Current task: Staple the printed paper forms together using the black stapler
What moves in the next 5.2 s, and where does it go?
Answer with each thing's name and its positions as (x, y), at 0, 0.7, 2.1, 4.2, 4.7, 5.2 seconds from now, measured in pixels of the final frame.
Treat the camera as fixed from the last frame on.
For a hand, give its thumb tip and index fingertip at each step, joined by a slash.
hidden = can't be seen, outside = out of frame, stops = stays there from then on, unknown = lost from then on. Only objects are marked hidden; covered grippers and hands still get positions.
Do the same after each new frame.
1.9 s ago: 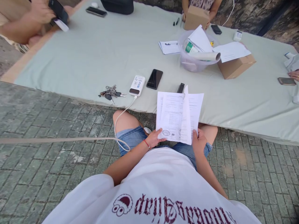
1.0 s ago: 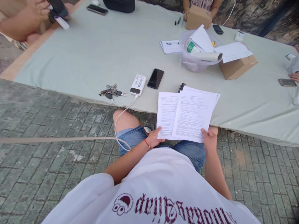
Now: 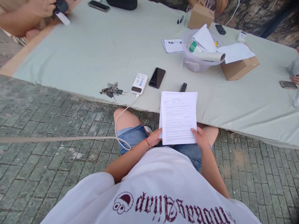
stack of printed paper forms: (178, 118) (178, 118) (179, 119) (175, 137) (190, 107) (195, 100)

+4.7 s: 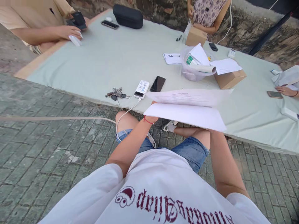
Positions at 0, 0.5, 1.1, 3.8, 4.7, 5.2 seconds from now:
stack of printed paper forms: (187, 110) (191, 105) (184, 119) (180, 130) stops
left hand: (167, 104)/(167, 104) (171, 106)/(171, 104) (175, 123)/(176, 122) (174, 123)/(174, 125) (173, 120)/(175, 123) (173, 120)/(175, 124)
right hand: (197, 111)/(194, 108) (190, 111)/(193, 104) (193, 124)/(194, 119) (191, 132)/(191, 132) (185, 111)/(184, 112) (183, 109)/(180, 108)

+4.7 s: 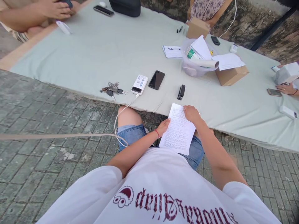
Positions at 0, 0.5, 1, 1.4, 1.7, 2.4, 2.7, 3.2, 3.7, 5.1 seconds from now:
left hand: (172, 117)/(174, 120) (172, 117)/(174, 121) (171, 117)/(173, 120) (175, 122)/(176, 123) (175, 126)/(176, 124) (175, 123)/(175, 122) (175, 122)/(174, 121) (177, 123)/(177, 123) (176, 120)/(177, 125) (167, 117)/(169, 119)
right hand: (185, 109)/(184, 109) (182, 106)/(180, 105) (195, 109)/(192, 112) (204, 113)/(197, 115) (198, 118)/(192, 114) (189, 118)/(187, 116) (194, 115)/(195, 112) (180, 105)/(177, 103) (180, 104)/(178, 105) (195, 115)/(192, 117)

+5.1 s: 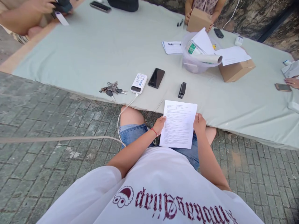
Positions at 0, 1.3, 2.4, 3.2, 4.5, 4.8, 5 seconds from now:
stack of printed paper forms: (178, 124) (185, 119) (185, 117) (187, 119) (182, 124) stops
left hand: (168, 117)/(170, 118) (173, 113)/(170, 114) (173, 112)/(171, 112) (174, 119)/(173, 123) (169, 122)/(168, 128) stops
right hand: (197, 113)/(194, 116) (197, 112)/(194, 114) (197, 110)/(195, 111) (201, 114)/(200, 116) (177, 81)/(177, 78) (179, 81)/(178, 82) (179, 79)/(179, 80)

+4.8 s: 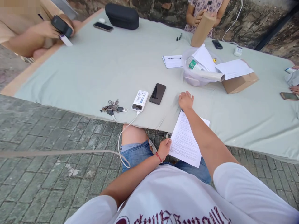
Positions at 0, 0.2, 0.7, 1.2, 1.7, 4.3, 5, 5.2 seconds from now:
stack of printed paper forms: (187, 139) (186, 139) (180, 140) (178, 138) (179, 131) (175, 131) (179, 131) (180, 132)
left hand: (172, 139)/(172, 145) (173, 139)/(172, 144) (164, 144)/(164, 148) (163, 146)/(163, 148) (167, 140)/(168, 140) (161, 140)/(163, 138) (163, 141)/(164, 139) (161, 139)/(163, 139)
right hand: (181, 94)/(180, 94) (181, 93)/(181, 92) (211, 131)/(208, 128) (189, 146)/(187, 142) (191, 134)/(188, 133) (197, 142)/(197, 142) (189, 142)/(190, 138) (192, 142)/(191, 139)

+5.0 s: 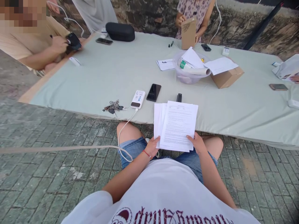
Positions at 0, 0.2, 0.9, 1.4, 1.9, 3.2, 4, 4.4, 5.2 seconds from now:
stack of printed paper forms: (176, 126) (177, 126) (181, 122) (175, 125) (186, 122) (181, 124) (173, 125) (172, 130) (184, 103)
right hand: (187, 135)/(187, 133) (189, 135)/(188, 133) (193, 133)/(191, 131) (187, 133)/(187, 133) (205, 131)/(205, 130) (203, 130)/(203, 129) (188, 133)/(187, 135) (183, 133)/(182, 132) (190, 112)/(189, 108)

